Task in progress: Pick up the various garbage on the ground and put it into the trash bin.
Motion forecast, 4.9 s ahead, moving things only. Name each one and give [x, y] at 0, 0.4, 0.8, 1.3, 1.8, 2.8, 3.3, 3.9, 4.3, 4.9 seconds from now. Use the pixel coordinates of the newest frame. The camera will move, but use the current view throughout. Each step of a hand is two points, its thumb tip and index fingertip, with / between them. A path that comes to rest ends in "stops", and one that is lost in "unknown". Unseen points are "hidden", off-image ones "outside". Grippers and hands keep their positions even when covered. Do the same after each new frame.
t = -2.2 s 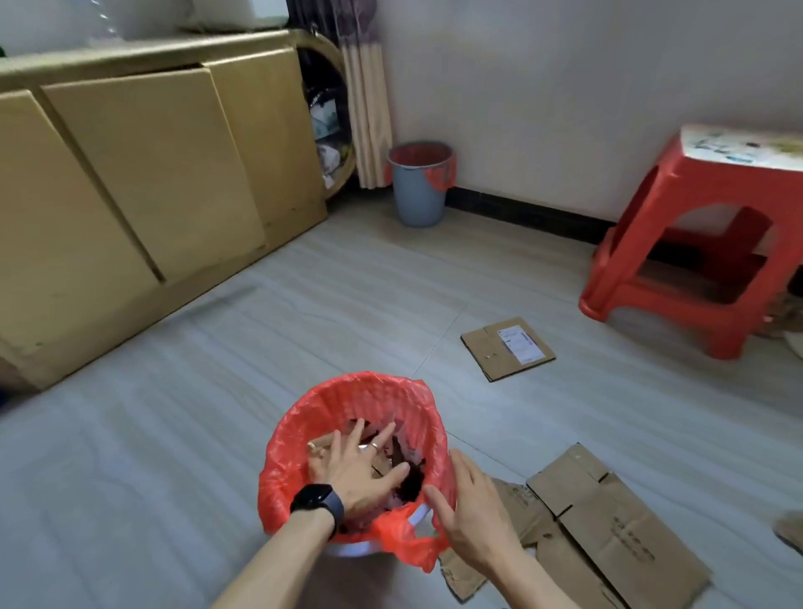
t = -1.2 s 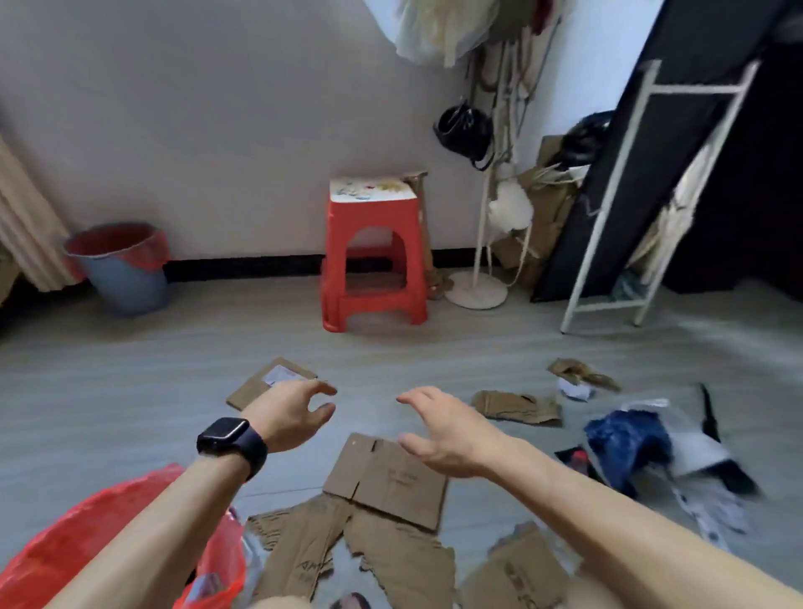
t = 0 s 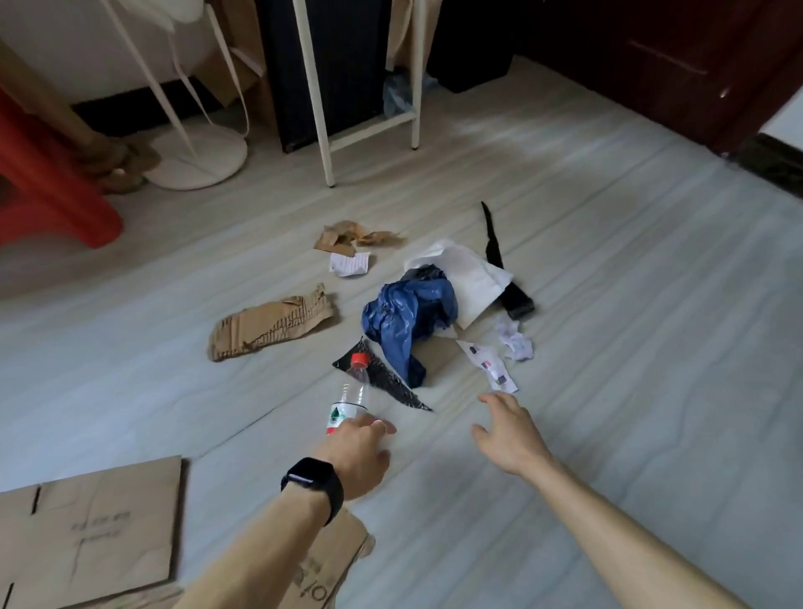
triangular black bubble wrap scrap: [383, 375] [372, 366] [279, 380] [271, 381] [271, 440] [307, 449] [136, 433] outside outside hidden
crumpled white printed paper scraps: [499, 355] [489, 353] [446, 402] [392, 447] [373, 452] [345, 460] [251, 428] hidden hidden hidden
plastic water bottle with red cap: [348, 408] [348, 408] [256, 443] [211, 493] stops
left hand: [384, 447]/[391, 425] [409, 396]/[404, 364] [360, 419]/[377, 398] [300, 411]/[305, 383] [244, 418]/[256, 416] [289, 435]/[282, 418] [66, 432]/[81, 427] unknown
right hand: [476, 426]/[482, 398] [488, 356]/[505, 328] [438, 430]/[450, 415] [404, 486]/[392, 460] [396, 463]/[382, 458] [368, 491]/[355, 474] [273, 426]/[269, 426] outside unknown

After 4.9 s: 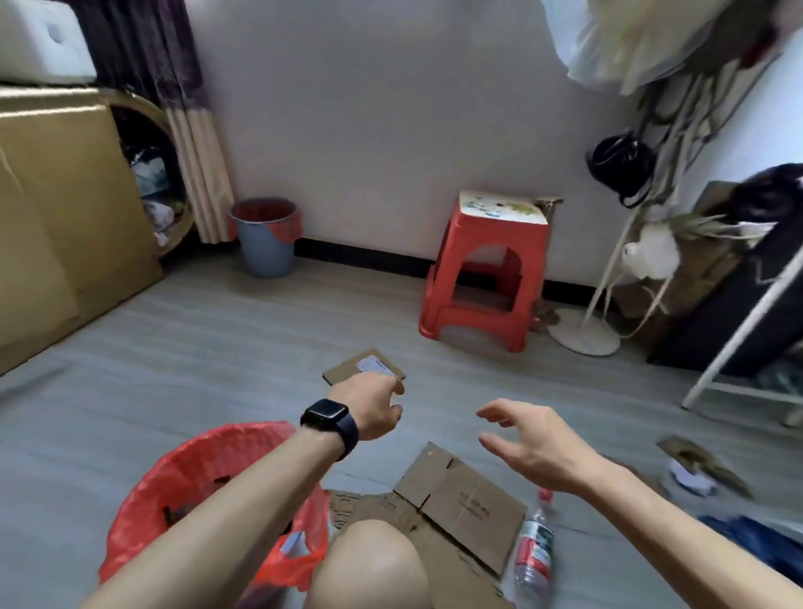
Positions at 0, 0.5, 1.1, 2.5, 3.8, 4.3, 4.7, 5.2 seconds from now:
blue plastic bag: [759, 542] [759, 542] [759, 542] [632, 502] [402, 357] [224, 387] [453, 361] [619, 456]
small folded white paper scrap: outside outside outside outside [519, 411] [275, 488] hidden hidden
left hand: [402, 403]/[402, 387] [648, 534]/[646, 519] [664, 590]/[662, 569] [642, 544]/[640, 499] [397, 383]/[412, 357] [222, 418]/[238, 384] [421, 414]/[461, 387] [566, 442]/[574, 418]
right hand: [480, 436]/[478, 414] outside outside outside [533, 424]/[529, 422] [308, 468]/[303, 460] [505, 349]/[513, 347] [650, 418]/[655, 407]

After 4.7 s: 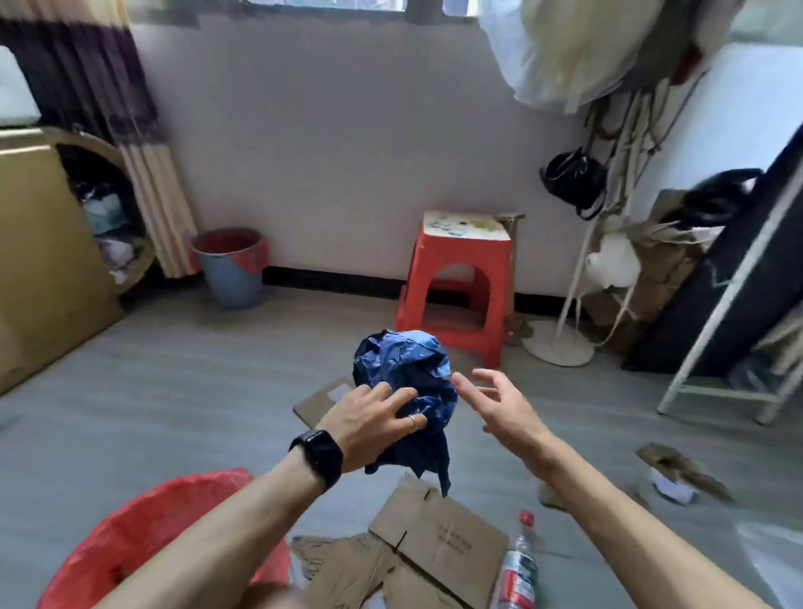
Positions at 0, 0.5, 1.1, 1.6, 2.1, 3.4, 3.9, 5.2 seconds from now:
blue plastic bag: [408, 392] [584, 479] [529, 502] [533, 510] [515, 493] [540, 485] [532, 465] [493, 496]
left hand: [376, 452]/[415, 420] [527, 470]/[535, 442] [534, 438]/[549, 407] [546, 432]/[552, 420] [536, 440]/[536, 426] [526, 423]/[523, 415] [513, 416]/[527, 398] [515, 428]/[525, 410]
right hand: [453, 378]/[467, 372] [609, 437]/[613, 425] [570, 459]/[563, 426] [571, 453]/[558, 436] [541, 449]/[547, 413] [541, 430]/[534, 402] [541, 412]/[550, 412] [537, 419]/[536, 408]

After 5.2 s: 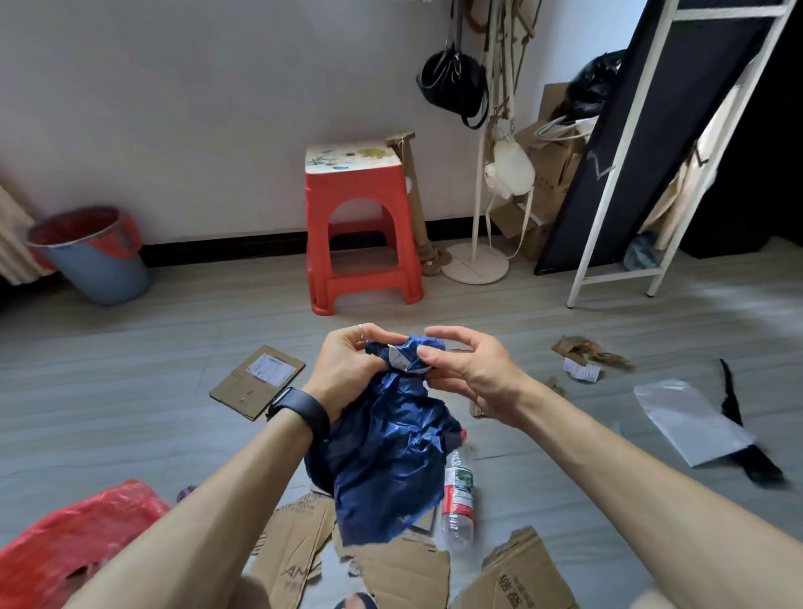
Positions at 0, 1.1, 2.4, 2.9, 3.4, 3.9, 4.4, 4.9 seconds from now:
blue plastic bag: [386, 439] [400, 373] [387, 380] [400, 365] [369, 369] [283, 380] [11, 560] [120, 603]
left hand: [401, 365]/[406, 344] [406, 390]/[401, 321] [384, 378]/[396, 339] [390, 358]/[400, 325] [368, 367]/[370, 331] [283, 371]/[289, 361] [27, 579]/[5, 558] outside/[110, 577]
right hand: [419, 350]/[422, 338] [413, 376]/[410, 353] [397, 346]/[404, 330] [419, 358]/[404, 335] [386, 357]/[387, 322] [322, 384]/[305, 353] [148, 532]/[151, 501] [162, 571]/[155, 493]

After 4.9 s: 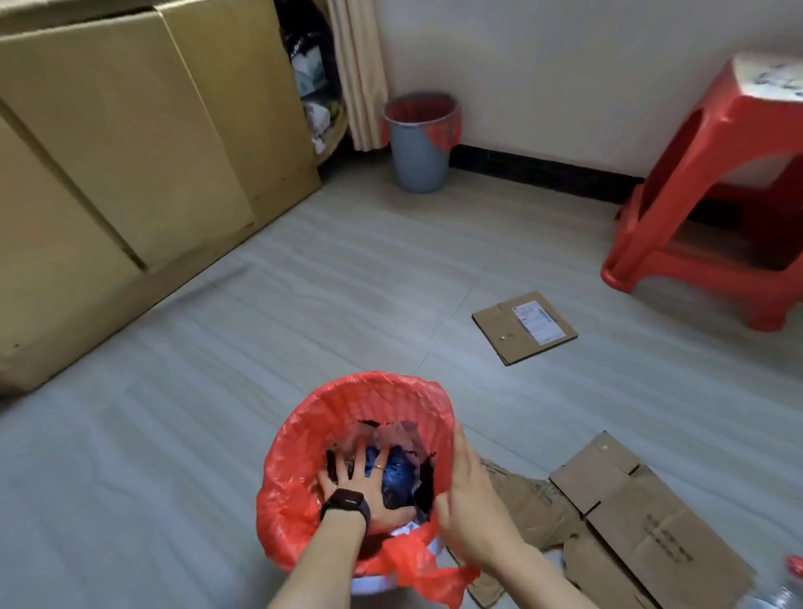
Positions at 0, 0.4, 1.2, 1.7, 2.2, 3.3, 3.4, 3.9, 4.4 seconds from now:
blue plastic bag: [391, 475] [388, 476] [394, 506] stops
left hand: [416, 509]/[382, 440] [413, 504]/[377, 444] [425, 478]/[416, 430] outside outside outside outside outside outside
right hand: [448, 493]/[460, 415] [444, 495]/[453, 419] [585, 511]/[589, 453] outside outside outside outside outside outside

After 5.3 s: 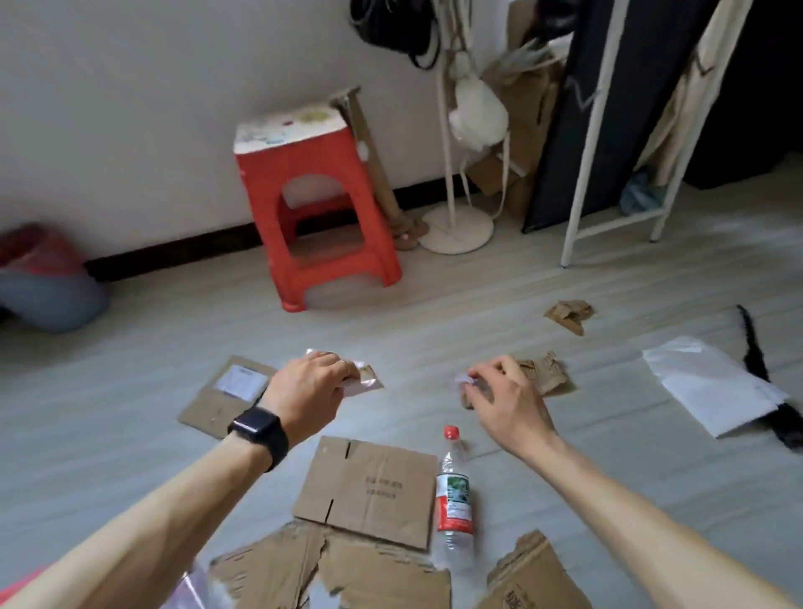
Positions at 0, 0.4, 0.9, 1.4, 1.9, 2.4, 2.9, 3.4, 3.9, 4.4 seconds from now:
small crumpled white paper wad: [467, 382] [239, 424] hidden hidden hidden hidden hidden hidden hidden hidden
white printed paper slip: [355, 380] outside outside hidden hidden hidden hidden hidden hidden hidden
crumpled brown tape scrap: [365, 372] [13, 530] hidden hidden hidden hidden hidden hidden hidden hidden
flat white plastic bag: [711, 382] [711, 382] [711, 382] [711, 382] [711, 382] [711, 382] [697, 386] [606, 440] [608, 449] [568, 452]
long black bubble wrap strip: [758, 367] [758, 367] [758, 367] [758, 367] [758, 367] [758, 367] [758, 367] [758, 367] [748, 397] [715, 463]
left hand: [331, 387]/[349, 380] outside outside [200, 431]/[222, 399] [584, 451]/[597, 432] [583, 478]/[591, 460] [576, 475]/[586, 449] [609, 474]/[623, 439] [603, 475]/[615, 444] [557, 457]/[579, 454]
right hand: [463, 383]/[468, 382] [207, 443]/[196, 444] outside [320, 452]/[308, 396] [720, 516]/[725, 479] [702, 495]/[709, 476] [665, 436]/[689, 412] [660, 475]/[660, 481] [738, 448]/[734, 429] [696, 522]/[681, 508]

